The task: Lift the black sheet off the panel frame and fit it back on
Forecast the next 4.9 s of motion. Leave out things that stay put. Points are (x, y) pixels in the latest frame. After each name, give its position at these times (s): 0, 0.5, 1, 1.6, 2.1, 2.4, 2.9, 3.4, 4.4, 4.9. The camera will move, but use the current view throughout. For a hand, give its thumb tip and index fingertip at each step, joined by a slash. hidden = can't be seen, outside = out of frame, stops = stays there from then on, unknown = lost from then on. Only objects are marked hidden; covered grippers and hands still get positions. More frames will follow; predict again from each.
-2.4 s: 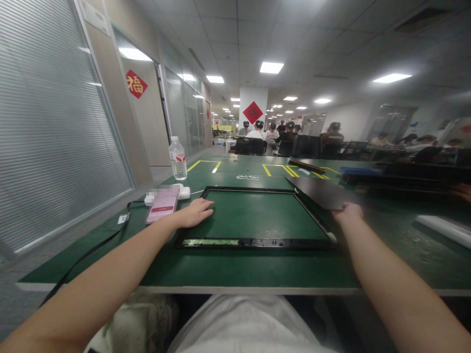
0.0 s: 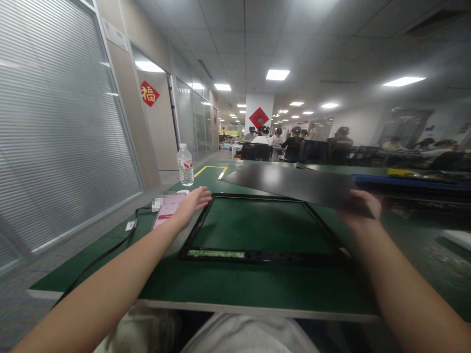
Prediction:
black sheet: hidden (275, 196) (254, 199) (253, 205) (254, 208) (257, 211) (260, 215) stops
left hand: (202, 188)/(209, 188) (207, 191)/(213, 193) (202, 192)/(206, 186) (205, 194)/(204, 188) (209, 198)/(208, 194) (214, 205)/(211, 201) (219, 212)/(216, 209) (219, 213)/(217, 212) (222, 213)/(216, 210) (222, 213)/(216, 211)

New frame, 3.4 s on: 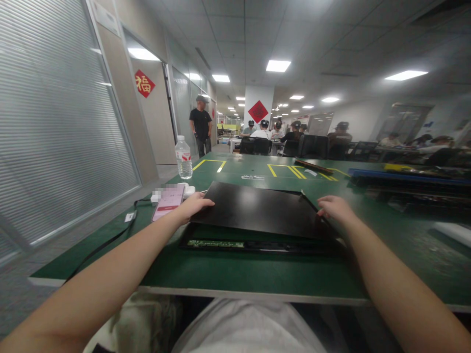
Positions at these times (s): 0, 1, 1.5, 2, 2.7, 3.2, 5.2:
left hand: (217, 205)/(216, 204) (221, 205)/(215, 203) (221, 205)/(215, 204) (219, 199)/(215, 199) (212, 204)/(207, 208) (213, 209)/(205, 212) (200, 213)/(207, 213)

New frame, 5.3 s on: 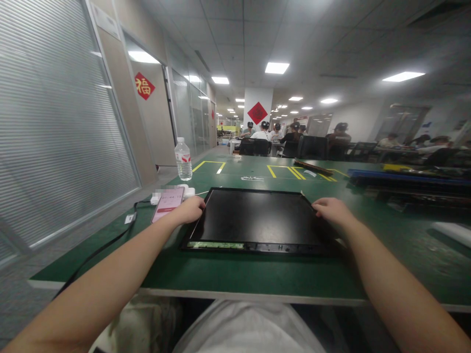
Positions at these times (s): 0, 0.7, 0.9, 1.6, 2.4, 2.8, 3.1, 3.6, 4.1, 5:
left hand: (200, 214)/(206, 214) (200, 213)/(208, 213) (208, 214)/(212, 204) (202, 242)/(222, 211) (201, 238)/(224, 214) (213, 217)/(218, 209) (207, 210)/(216, 208) (200, 213)/(215, 207) (202, 211)/(213, 207) (202, 207)/(213, 204)

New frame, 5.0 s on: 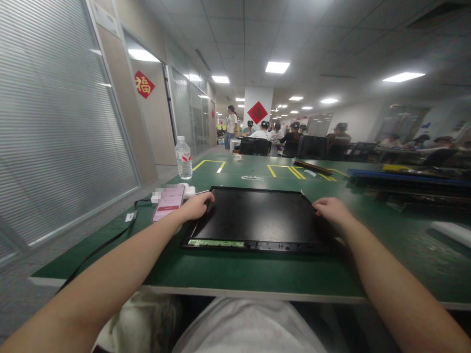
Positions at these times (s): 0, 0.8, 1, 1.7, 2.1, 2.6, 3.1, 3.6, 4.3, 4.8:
left hand: (202, 206)/(213, 203) (202, 206)/(213, 202) (205, 209)/(216, 208) (199, 239)/(217, 210) (199, 237)/(218, 211) (210, 211)/(211, 201) (205, 206)/(210, 202) (207, 202)/(213, 193) (214, 199)/(209, 191) (215, 203)/(216, 195)
right hand: (316, 207)/(312, 208) (316, 207)/(312, 208) (316, 207)/(312, 209) (316, 207)/(312, 209) (316, 208)/(312, 209) (316, 207)/(312, 209) (320, 210)/(317, 212) (316, 214)/(315, 217) stops

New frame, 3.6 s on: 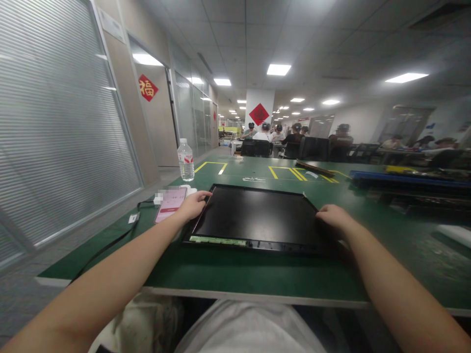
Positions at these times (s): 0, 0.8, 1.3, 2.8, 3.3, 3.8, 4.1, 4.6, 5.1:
black sheet: (259, 213) (257, 211) (256, 213) (268, 195) (294, 188) (322, 188) (343, 189) (337, 199) (335, 200)
right hand: (318, 216)/(317, 219) (317, 216)/(317, 220) (317, 216)/(317, 220) (330, 187)/(318, 191) (346, 185)/(344, 188) unknown

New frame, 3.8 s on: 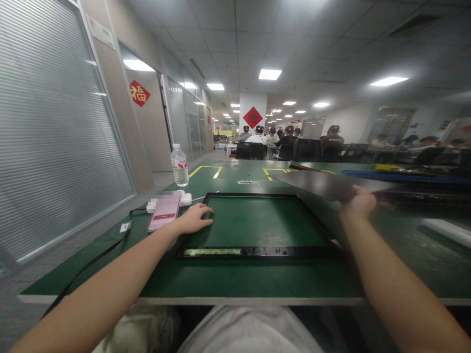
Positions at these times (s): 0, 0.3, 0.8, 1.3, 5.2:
black sheet: (314, 189) (334, 189) (329, 199) (328, 199) (293, 187)
left hand: (212, 221)/(213, 214) (213, 221)/(213, 214) (213, 221)/(214, 213) (214, 221)/(214, 213) (213, 200)/(210, 195)

